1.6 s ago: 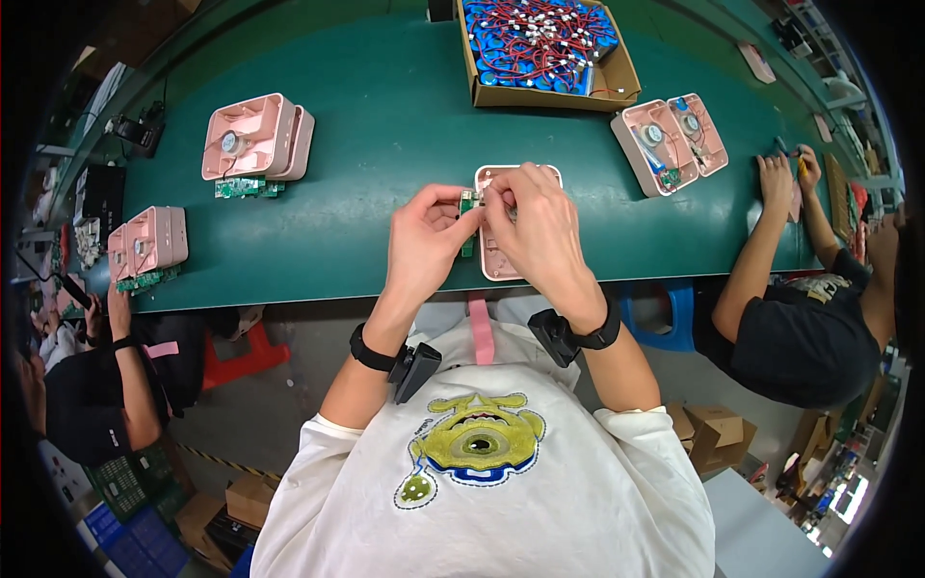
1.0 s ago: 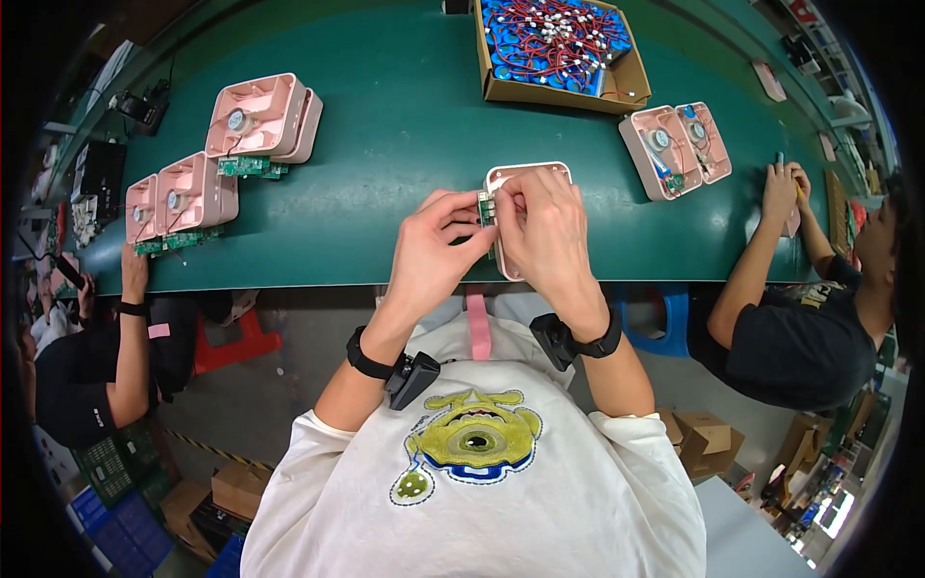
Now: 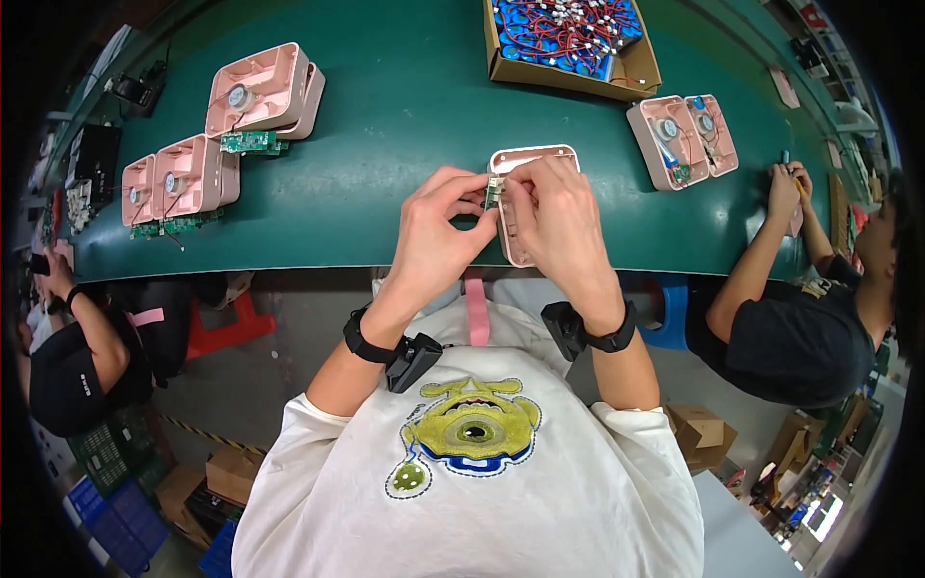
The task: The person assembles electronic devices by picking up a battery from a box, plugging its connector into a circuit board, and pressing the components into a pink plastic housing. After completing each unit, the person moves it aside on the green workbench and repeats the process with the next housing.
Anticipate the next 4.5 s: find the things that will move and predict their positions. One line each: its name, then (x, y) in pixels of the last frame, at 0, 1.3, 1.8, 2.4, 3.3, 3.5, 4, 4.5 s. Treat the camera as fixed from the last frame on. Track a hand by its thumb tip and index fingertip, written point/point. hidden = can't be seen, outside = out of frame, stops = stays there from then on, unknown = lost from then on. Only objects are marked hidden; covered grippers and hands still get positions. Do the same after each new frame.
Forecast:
green circuit board: (493, 201) (477, 203) (474, 203) (479, 196) (485, 186) (490, 185) (496, 189) (503, 193)
blue battery with wire connector: hidden hidden (610, 63) (576, 158) (560, 157) stops
left hand: (493, 213)/(493, 177) (481, 200)/(481, 179) (479, 201)/(480, 180) (486, 185)/(484, 170) (496, 182)/(494, 169) (498, 185)/(496, 173) (501, 188)/(499, 174) (506, 191)/(506, 175)
right hand: (515, 183)/(521, 181) (616, 64)/(605, 67) (649, 45)/(634, 42) (622, 91)/(605, 85) (582, 120)/(577, 116) (535, 161)/(540, 151) (526, 185)/(531, 183) (526, 185)/(530, 182)

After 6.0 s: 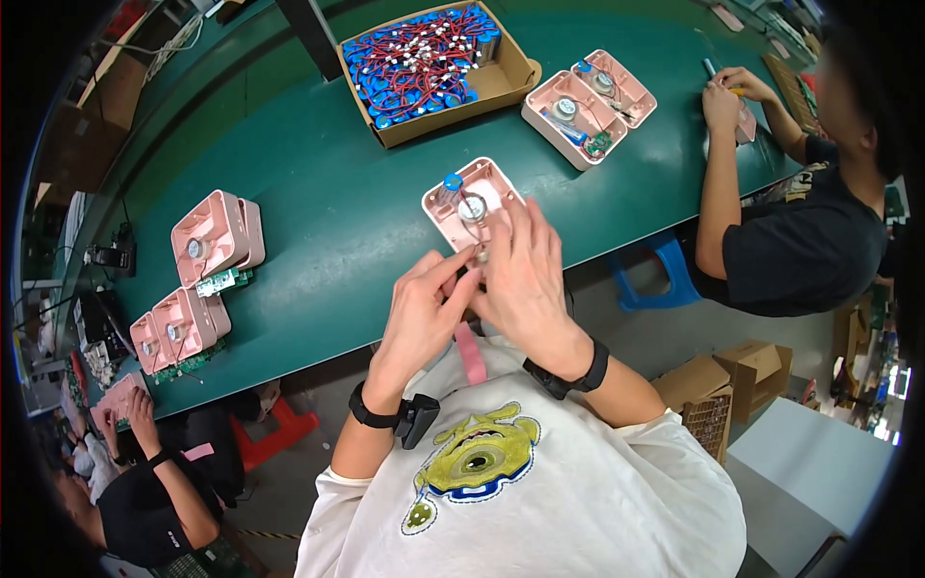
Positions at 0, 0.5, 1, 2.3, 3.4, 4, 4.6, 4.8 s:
pink plastic housing with speaker: (474, 214) (509, 202) (510, 203) (514, 209) (569, 107) (581, 102) stops
pink plastic housing with speaker: (210, 238) (210, 238) (210, 238) (210, 238) (219, 226) (325, 225) (434, 226) (434, 226)
pink plastic housing with speaker: (228, 241) (228, 241) (228, 241) (228, 241) (245, 227) (357, 228) hidden hidden
green circuit board: (476, 259) (517, 237) hidden hidden hidden (605, 123) stops
green circuit board: (218, 282) (218, 282) (218, 282) (218, 282) (218, 282) (321, 277) (390, 282) (398, 262)
green circuit board: (240, 280) (240, 280) (240, 280) (240, 280) (240, 280) (342, 282) (372, 277) (383, 276)
blue battery with wire connector: (452, 185) (470, 177) (499, 207) (511, 238) hidden (571, 119) stops
left hand: (471, 280)/(473, 248) (468, 187)/(466, 160) (487, 223)/(504, 195) (487, 232)/(501, 218) (188, 217)/(172, 230) (348, 181)/(310, 194) (329, 248)/(322, 246) (411, 263)/(395, 252)
right hand: (479, 273)/(496, 212) (506, 252)/(521, 204) (513, 246)/(527, 219) (526, 271)/(526, 224) (562, 143)/(578, 106) (393, 273)/(360, 207) (414, 258)/(425, 183) (404, 202)/(405, 158)

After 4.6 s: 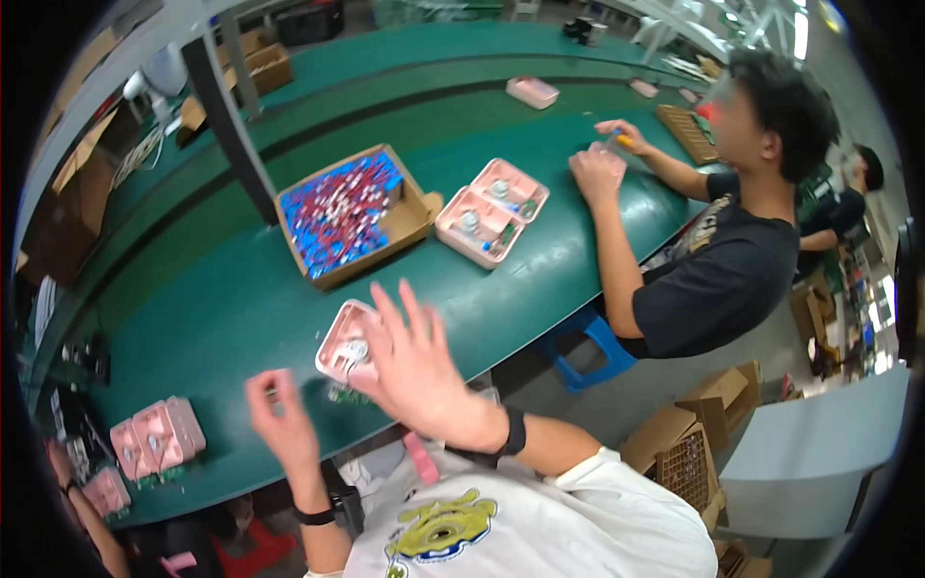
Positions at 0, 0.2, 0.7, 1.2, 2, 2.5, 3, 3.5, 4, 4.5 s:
green circuit board: (344, 393) (350, 377) (337, 373) (341, 367) (340, 362) (348, 362) (350, 363) (340, 364) stops
green circuit board: (332, 386) (339, 385) (358, 384) stops
left hand: (293, 365)/(287, 363) (362, 377)/(348, 368) (356, 363)/(341, 360) (356, 360)/(342, 355) (355, 360)/(343, 347) (361, 363)/(349, 352) (357, 361)/(346, 351) (345, 363)/(335, 352) stops
right hand: (362, 373)/(365, 312) (351, 327)/(350, 291) (345, 305)/(343, 309) (357, 314)/(350, 316) (365, 343)/(370, 337) (368, 345)/(370, 341) (419, 228)/(425, 223) (406, 194)/(411, 186) (381, 162)/(377, 162) (417, 190)/(410, 168)

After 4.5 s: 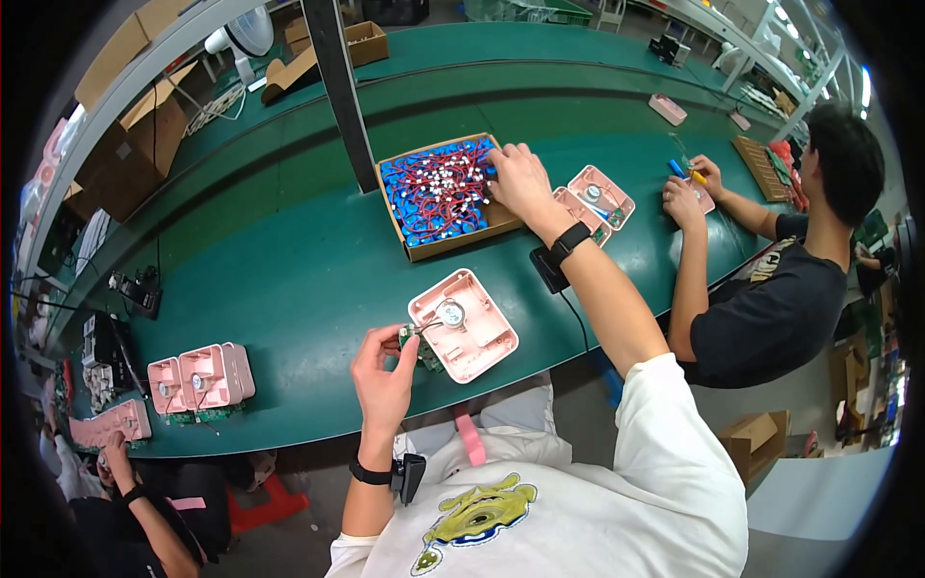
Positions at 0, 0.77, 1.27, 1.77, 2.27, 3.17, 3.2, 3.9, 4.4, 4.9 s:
blue battery with wire connector: hidden (512, 210) (498, 205) (502, 206) (490, 250) (463, 323) (462, 326) stops
right hand: (497, 182)/(492, 160) (502, 186)/(501, 185) (498, 170)/(493, 173) (509, 179)/(507, 179) (491, 185)/(482, 182) (454, 324)/(450, 320) (453, 331)/(449, 325) (445, 330)/(449, 317) (447, 330)/(453, 320) (446, 329)/(445, 317)

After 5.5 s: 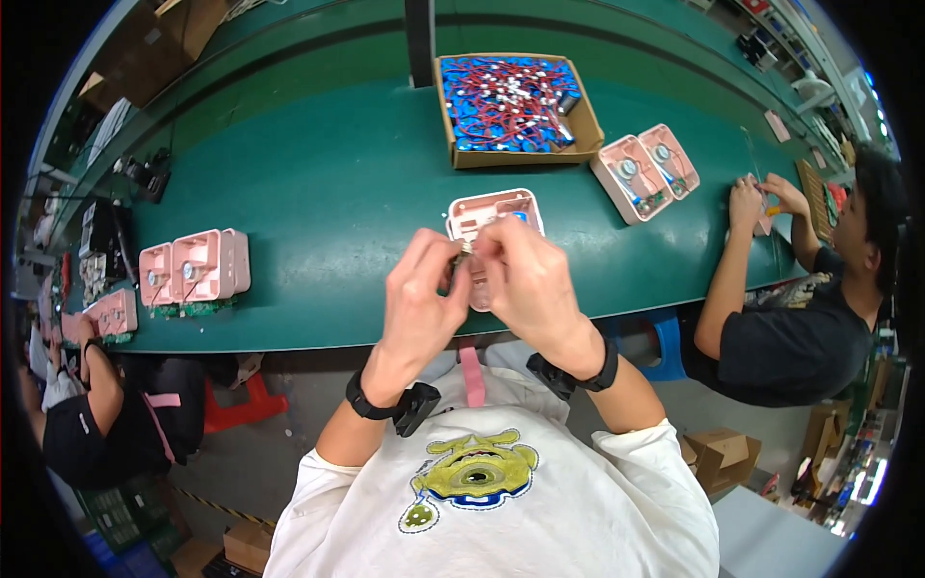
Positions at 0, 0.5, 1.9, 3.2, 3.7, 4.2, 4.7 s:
pink plastic housing with speaker: (497, 249) (495, 248) (619, 189) stops
green circuit board: (461, 263) (484, 288) (621, 210) stops
blue battery with wire connector: (519, 220) (523, 235) (630, 184) stops
right hand: (481, 256)/(485, 243) (467, 305)/(507, 233) (551, 248)/(557, 222) (500, 245)/(501, 240) (507, 238)/(509, 231) (489, 253)/(493, 251) (485, 257)/(487, 257)

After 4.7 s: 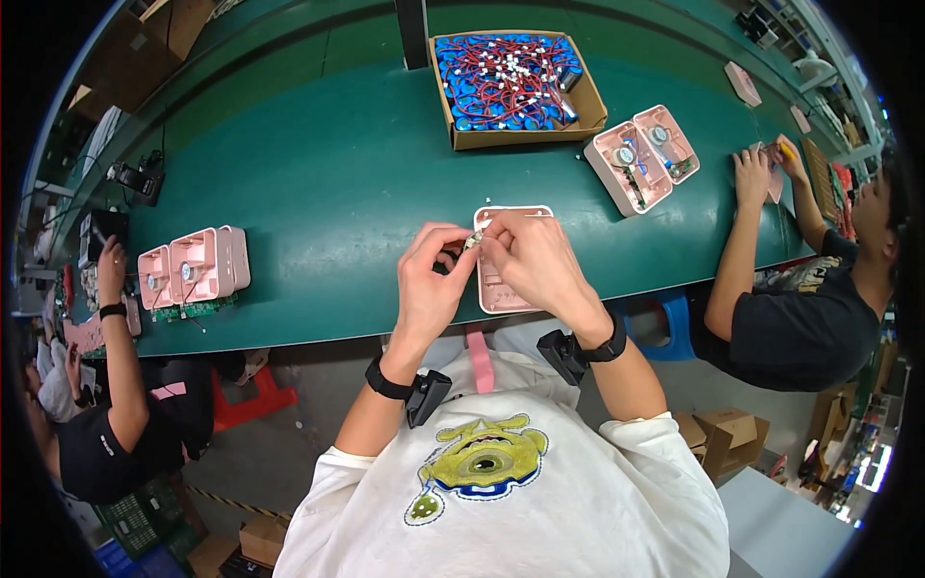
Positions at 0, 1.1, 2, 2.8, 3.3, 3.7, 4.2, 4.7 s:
blue battery with wire connector: hidden hidden (553, 122) (580, 182) (547, 213) hidden hidden hidden
right hand: (493, 240)/(495, 240) (535, 119)/(536, 113) (562, 98)/(566, 99) (571, 132)/(560, 125) (550, 190)/(550, 181) (526, 232)/(529, 234) (507, 246)/(509, 242) (509, 254)/(510, 254)

